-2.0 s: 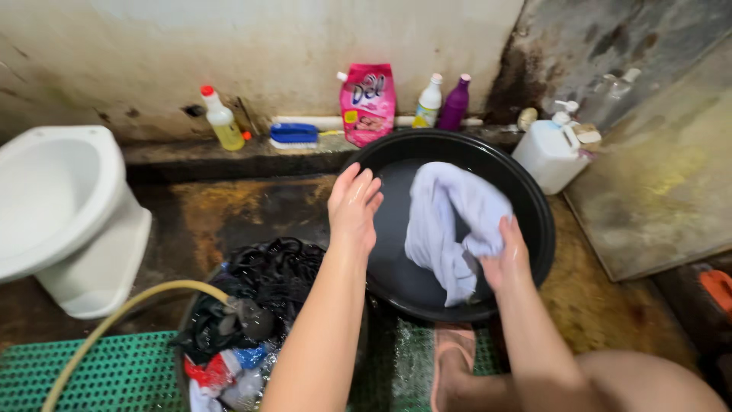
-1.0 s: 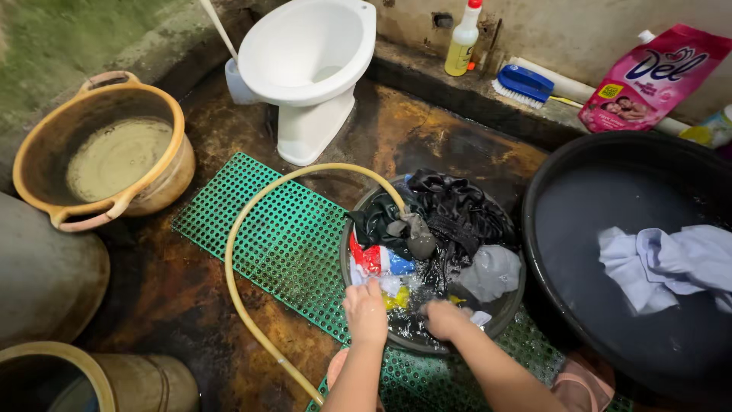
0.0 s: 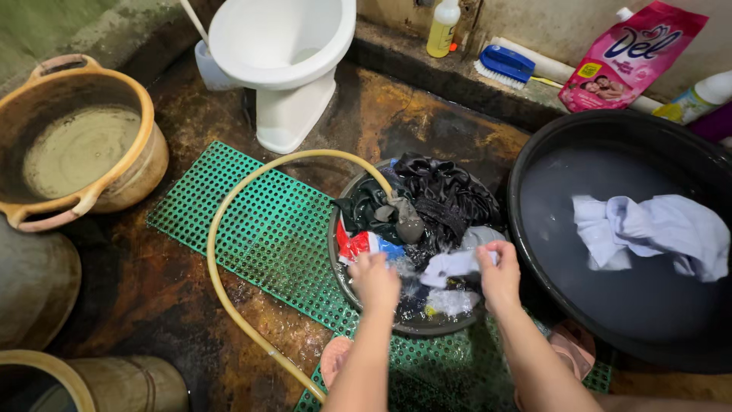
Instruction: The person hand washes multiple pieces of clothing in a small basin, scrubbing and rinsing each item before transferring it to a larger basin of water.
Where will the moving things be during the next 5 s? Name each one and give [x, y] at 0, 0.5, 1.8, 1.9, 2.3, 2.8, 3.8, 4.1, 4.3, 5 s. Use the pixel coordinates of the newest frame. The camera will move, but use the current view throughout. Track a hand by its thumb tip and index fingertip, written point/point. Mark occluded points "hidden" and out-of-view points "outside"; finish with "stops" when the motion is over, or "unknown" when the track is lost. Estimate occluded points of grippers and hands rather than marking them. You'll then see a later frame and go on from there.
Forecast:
small pale lavender sock: [453, 265] [458, 310] [453, 265] [463, 251] [461, 259] [488, 267] [584, 279] hidden hidden hidden
pale lavender underwear: hidden hidden hidden hidden [372, 292] [435, 294] [437, 277] [418, 285] [412, 292] [415, 294]
yellow sock: [383, 284] [383, 284] [383, 284] [383, 284] [403, 297] [441, 320] [436, 321] [390, 285] [372, 289] [361, 289]
left hand: [395, 274]/[392, 266] [396, 240]/[405, 240] [408, 272]/[407, 274] [384, 267]/[381, 266] [399, 298]/[381, 280] [431, 272]/[436, 263] [446, 246]/[442, 236] [425, 319]/[427, 299] [412, 310]/[412, 293] [400, 268]/[402, 267]
right hand: [476, 253]/[482, 250] [443, 276]/[430, 275] [467, 255]/[464, 250] [472, 252]/[468, 247] [428, 300]/[417, 292] [466, 255]/[459, 235] [467, 272]/[465, 248] [428, 307]/[423, 289] [422, 308]/[420, 297] [430, 276]/[426, 268]

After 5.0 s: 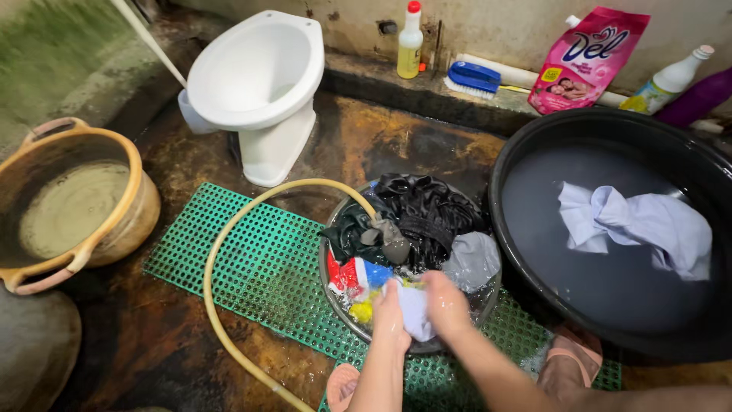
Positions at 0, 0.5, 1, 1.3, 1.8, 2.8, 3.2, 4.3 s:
small pale lavender sock: hidden [405, 279] [418, 277] [413, 279] [444, 263] [420, 278] [397, 294] [411, 284]
pale lavender underwear: [414, 311] [422, 323] [437, 322] stops
left hand: [396, 286]/[398, 284] [410, 292]/[403, 274] [397, 279]/[390, 263] [381, 289]/[396, 292] [362, 302]/[360, 299] [393, 274]/[399, 275] [386, 295]/[389, 289] [405, 274]/[414, 268]
right hand: [427, 292]/[423, 283] [431, 299]/[426, 272] [414, 290]/[413, 264] [422, 271]/[421, 254] [437, 272]/[435, 246] [434, 264]/[434, 267] [402, 299]/[401, 294] [396, 286]/[397, 270]

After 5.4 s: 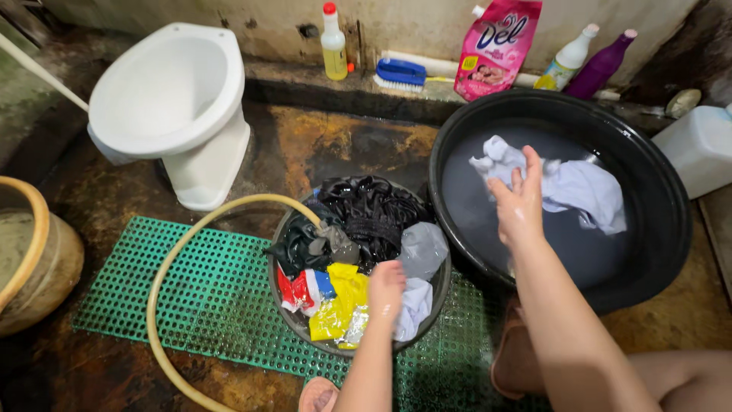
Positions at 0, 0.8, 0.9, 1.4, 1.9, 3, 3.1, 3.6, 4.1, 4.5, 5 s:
pale lavender underwear: [413, 307] [366, 321] [367, 316] [342, 284] [352, 309] [355, 300] [358, 297] [362, 314] [349, 329] [351, 343] [352, 329]
yellow sock: [340, 298] [327, 303] [324, 304] [367, 338] stops
left hand: [395, 274]/[396, 263] [350, 313]/[355, 309] [357, 302]/[361, 297] [303, 259]/[316, 253] [328, 289]/[323, 284] [343, 270]/[348, 265] [331, 270]/[333, 265] [321, 275]/[315, 283] [346, 282]/[339, 267] [362, 295]/[344, 255] [337, 288]/[334, 290]
right hand: [488, 188]/[510, 161] [405, 310]/[397, 289] [392, 315]/[384, 294] [373, 269]/[373, 253] [387, 277]/[398, 262] [394, 277]/[388, 272] [406, 257]/[401, 255] [411, 235]/[409, 236] [377, 255]/[370, 240] [370, 268]/[367, 258] [389, 262]/[390, 255]

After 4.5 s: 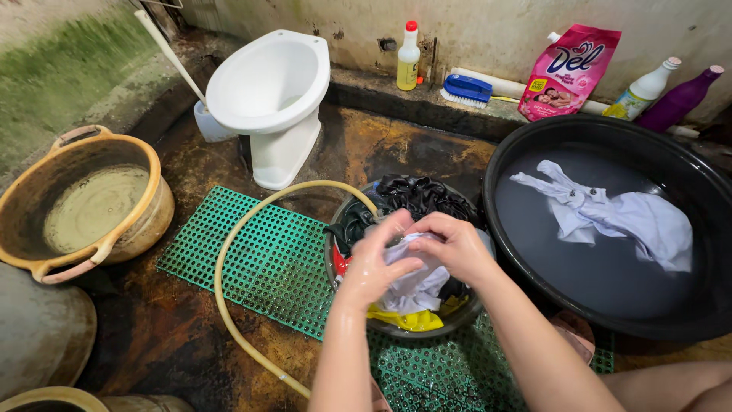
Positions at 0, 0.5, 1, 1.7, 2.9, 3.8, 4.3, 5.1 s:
pale lavender underwear: [414, 272] [410, 272] [408, 282] [411, 309] [460, 219] [425, 313] [432, 270] [431, 261]
left hand: [413, 260]/[401, 225] [394, 248]/[391, 250] [400, 309]/[404, 272] [403, 312]/[407, 301] [415, 178]/[411, 155] [410, 316]/[412, 308] [408, 284]/[408, 281] [421, 267]/[405, 253]
right hand: [420, 243]/[418, 236] [434, 247]/[434, 243] [443, 279]/[427, 265] [427, 303]/[431, 294] [521, 152]/[520, 127] [434, 316]/[422, 302] [454, 265]/[447, 253] [451, 258]/[445, 246]

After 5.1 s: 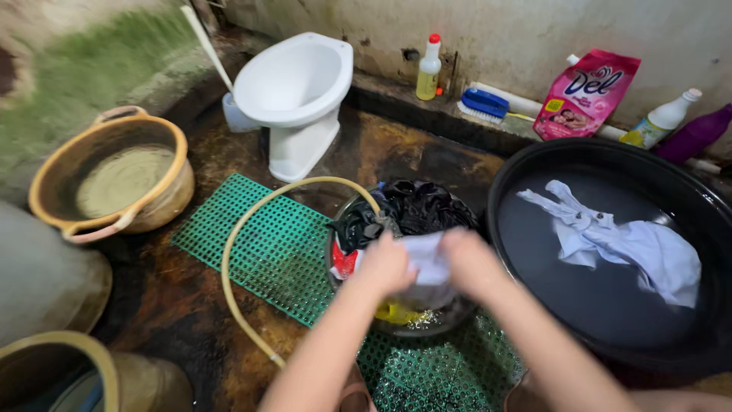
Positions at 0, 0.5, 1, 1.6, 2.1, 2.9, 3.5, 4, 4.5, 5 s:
pale lavender underwear: [426, 265] [410, 305] [411, 298] [443, 238] [433, 281] [414, 304] [443, 221] [424, 237] [415, 271] [416, 258]
left hand: [415, 270]/[402, 255] [406, 323]/[401, 320] [402, 322]/[402, 322] [438, 205]/[413, 195] [421, 256]/[412, 249] [407, 329]/[404, 323] [440, 283]/[412, 238] [404, 242]/[410, 229] [395, 238]/[408, 242] [413, 234]/[408, 235]
right hand: [446, 265]/[441, 252] [422, 333]/[412, 315] [424, 325]/[423, 316] [518, 194]/[511, 162] [458, 259]/[445, 239] [414, 328]/[412, 307] [462, 201]/[459, 195] [440, 253]/[441, 240] [420, 267]/[423, 251] [412, 280]/[423, 247]

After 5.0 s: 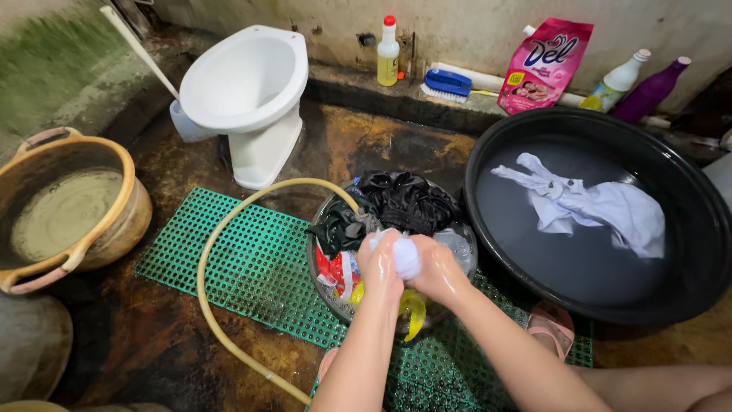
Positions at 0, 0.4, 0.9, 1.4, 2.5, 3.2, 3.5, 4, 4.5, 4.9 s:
pale lavender underwear: [401, 256] [385, 257] [411, 277] [455, 301] [504, 178] stops
yellow sock: [406, 307] [406, 307] [406, 307] [406, 307] [344, 255] [362, 296] [390, 278] [374, 287] [401, 291] [424, 252]
left hand: [394, 231]/[390, 233] [376, 234]/[372, 233] [417, 260]/[412, 257] [469, 280]/[464, 272] [327, 239]/[337, 237] [370, 270]/[381, 274] [371, 273]/[377, 275] [361, 271]/[375, 267] [390, 299]/[379, 273] [412, 266]/[408, 237]
right hand: [400, 279]/[407, 243] [400, 274]/[398, 242] [402, 313]/[397, 290] [456, 336]/[445, 315] [371, 263]/[354, 269] [356, 298]/[362, 289] [408, 276]/[409, 266] [358, 290]/[357, 281] [403, 282]/[399, 270] [456, 228]/[432, 225]

